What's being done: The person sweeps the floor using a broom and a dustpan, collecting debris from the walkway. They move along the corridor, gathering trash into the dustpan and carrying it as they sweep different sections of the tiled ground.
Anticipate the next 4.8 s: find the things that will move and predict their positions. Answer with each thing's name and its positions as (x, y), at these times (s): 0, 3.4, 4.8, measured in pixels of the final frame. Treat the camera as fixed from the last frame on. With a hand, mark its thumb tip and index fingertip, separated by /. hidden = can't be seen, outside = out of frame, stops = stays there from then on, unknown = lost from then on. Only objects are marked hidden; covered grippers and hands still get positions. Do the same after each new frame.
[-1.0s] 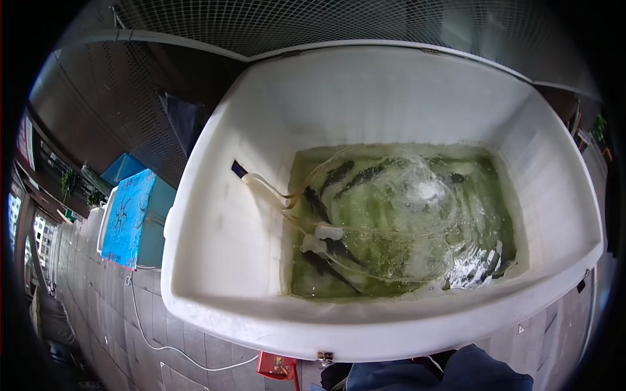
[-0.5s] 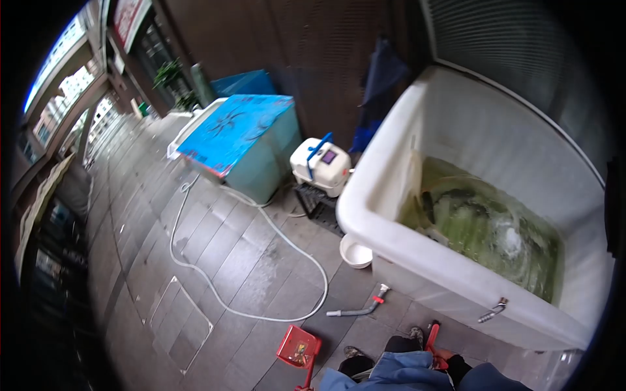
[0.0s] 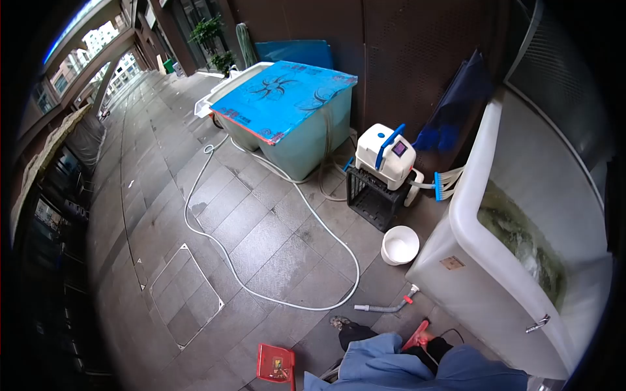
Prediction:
red broom: (419, 336) (146, 134) hidden
red long-handled dustpan: (277, 366) (133, 140) hidden
left hand: (291, 387)/outside (125, 152)/(124, 153) unknown
right hand: (410, 336)/(411, 336) (139, 146)/(142, 147) unknown

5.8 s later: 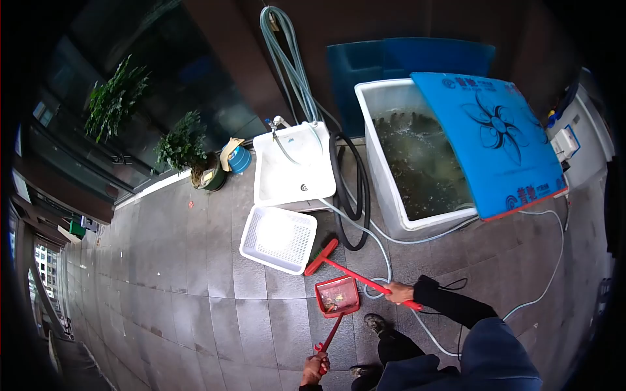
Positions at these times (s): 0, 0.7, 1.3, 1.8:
red broom: (344, 271) (319, 351) outside outside
red long-handled dustpan: (337, 299) (304, 331) outside outside
left hand: (325, 354)/(323, 358) (308, 371)/(307, 376) outside outside
right hand: (387, 296)/(385, 294) (377, 363)/(375, 359) outside outside

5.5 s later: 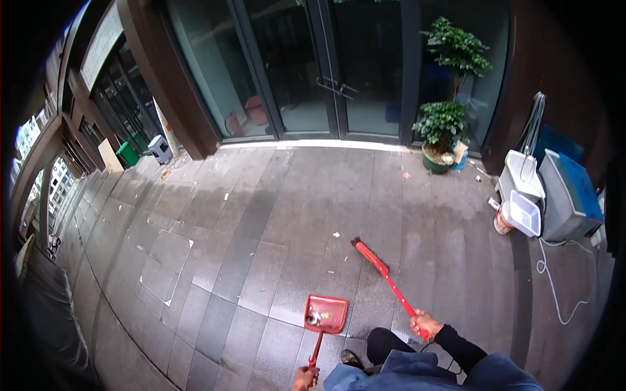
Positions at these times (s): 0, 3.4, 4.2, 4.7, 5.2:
red broom: (389, 282) (423, 150) (429, 126) (445, 120) (489, 134)
red long-handled dustpan: (325, 317) (385, 146) (420, 127) (425, 125) (459, 131)
left hand: (315, 370)/(317, 373) (361, 158)/(362, 161) (406, 127)/(405, 125) (408, 125)/(409, 127) (444, 131)/(443, 132)
right hand: (411, 319)/(414, 318) (427, 169)/(430, 172) (449, 135)/(446, 138) (458, 130)/(458, 134) (489, 143)/(491, 146)

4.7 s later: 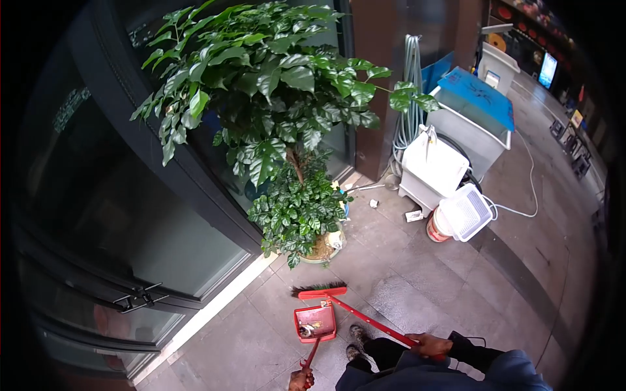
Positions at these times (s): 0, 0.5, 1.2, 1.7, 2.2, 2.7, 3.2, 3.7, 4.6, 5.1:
red broom: (352, 311) (418, 221) (434, 193) (417, 207) (435, 208) (436, 215) (430, 258) (410, 310) outside outside
red long-handled dustpan: (315, 325) (372, 273) (409, 210) (407, 217) (408, 235) (410, 242) (412, 281) (421, 351) outside hidden
left hand: (304, 370)/(310, 375) (365, 330)/(369, 336) (420, 243)/(419, 246) (417, 244)/(418, 247) (427, 260)/(428, 264) (447, 268)/(452, 271) (441, 295)/(444, 295) (453, 354)/(457, 353) unknown
right hand: (412, 351)/(406, 338) (441, 259)/(438, 250) (477, 201)/(468, 202) (452, 230)/(446, 224) (482, 221)/(472, 219) (483, 202)/(471, 204) (468, 228)/(458, 233) (454, 280)/(452, 280) unknown

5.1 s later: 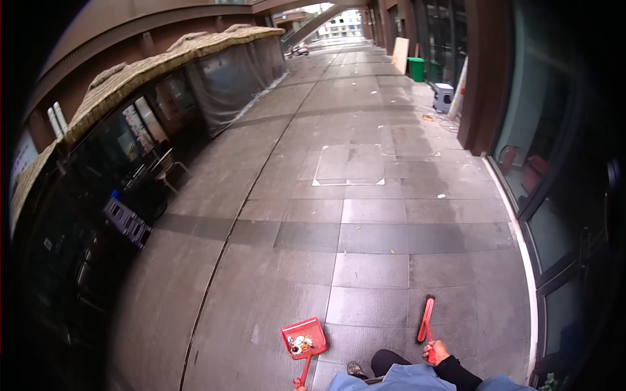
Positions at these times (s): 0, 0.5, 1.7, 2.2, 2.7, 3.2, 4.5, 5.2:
red broom: (428, 330) hidden (350, 209) (351, 196) (334, 168) (324, 167) (243, 155) hidden
red long-handled dustpan: (304, 340) hidden (321, 184) (326, 178) (320, 167) (319, 166) (246, 171) hidden

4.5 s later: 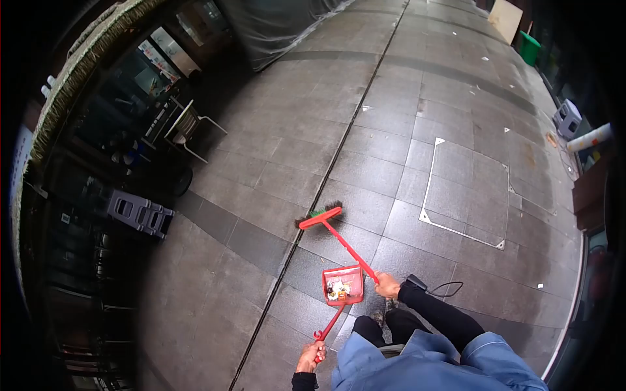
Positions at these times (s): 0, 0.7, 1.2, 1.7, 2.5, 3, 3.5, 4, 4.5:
red broom: (338, 238) hidden hidden (558, 273) (580, 271) (594, 234) (585, 216) (571, 195) (567, 185)
red long-handled dustpan: (343, 287) hidden hidden (527, 190) (577, 223) (576, 220) (575, 207) (567, 190) (562, 176)

